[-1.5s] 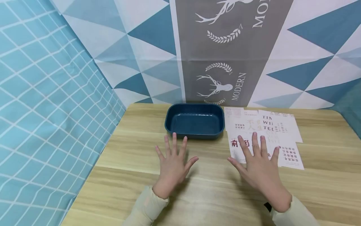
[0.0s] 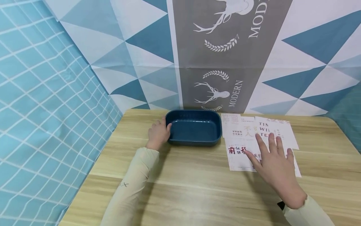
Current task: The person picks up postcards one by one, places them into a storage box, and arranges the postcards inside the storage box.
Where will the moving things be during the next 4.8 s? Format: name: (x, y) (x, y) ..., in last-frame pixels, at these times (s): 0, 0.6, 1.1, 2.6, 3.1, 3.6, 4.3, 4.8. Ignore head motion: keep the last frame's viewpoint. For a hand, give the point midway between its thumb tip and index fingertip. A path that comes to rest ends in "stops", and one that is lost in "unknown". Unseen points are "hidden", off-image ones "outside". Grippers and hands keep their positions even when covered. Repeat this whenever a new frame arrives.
white postcard with four lines of small dark red text: (292, 164) (292, 164) (292, 164) (287, 156) (291, 156) stops
right hand: (250, 144) (256, 141) (266, 140) (286, 158) (282, 159) (282, 159) (287, 157) (297, 150)

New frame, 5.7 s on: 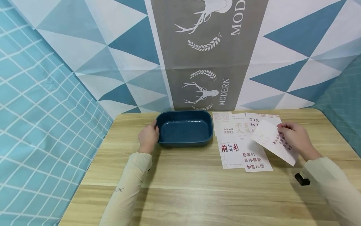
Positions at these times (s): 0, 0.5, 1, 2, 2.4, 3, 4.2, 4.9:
white postcard with four lines of small dark red text: (274, 142) (266, 138) (257, 139) (241, 133) (237, 132) (229, 130) (213, 127) (204, 125)
right hand: (277, 127) (264, 123) (251, 124) (233, 119) (227, 118) (220, 117) (204, 115) (195, 114)

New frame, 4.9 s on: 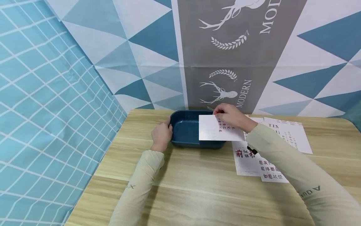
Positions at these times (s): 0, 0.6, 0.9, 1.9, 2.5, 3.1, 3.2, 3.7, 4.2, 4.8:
white postcard with four lines of small dark red text: (221, 127) (215, 126) (212, 125) (206, 127) (203, 127) (203, 129) (203, 129) (203, 130) (201, 132) (201, 134)
right hand: (213, 115) (207, 114) (204, 113) (198, 115) (196, 117) (196, 118) (196, 118) (196, 119) (195, 121) (195, 124)

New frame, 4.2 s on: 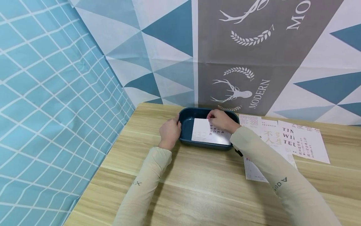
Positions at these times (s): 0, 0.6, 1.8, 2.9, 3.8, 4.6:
right hand: (206, 120) (205, 123) (205, 126) (203, 132) (206, 128) (229, 123)

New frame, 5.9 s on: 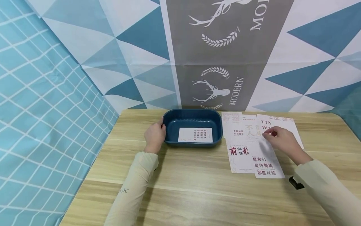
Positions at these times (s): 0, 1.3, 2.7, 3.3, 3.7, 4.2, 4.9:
white postcard with three lines of bold red text: (265, 159) (266, 159) (273, 161) (274, 157) (275, 156) (272, 149) (261, 138)
right hand: (263, 135) (268, 157) (269, 152) (275, 146) (275, 143) (266, 134) (249, 122)

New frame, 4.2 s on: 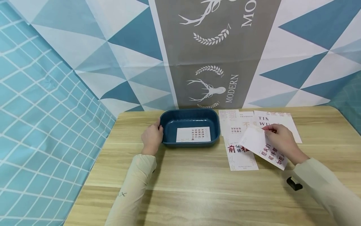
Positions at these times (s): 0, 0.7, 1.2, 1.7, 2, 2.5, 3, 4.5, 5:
white postcard with three lines of bold red text: (263, 146) (250, 135) (243, 129) (233, 127) (229, 126) (223, 124) (217, 123) (206, 124) (203, 123)
right hand: (263, 131) (246, 119) (236, 113) (224, 112) (219, 112) (212, 111) (207, 110) (196, 111) (193, 111)

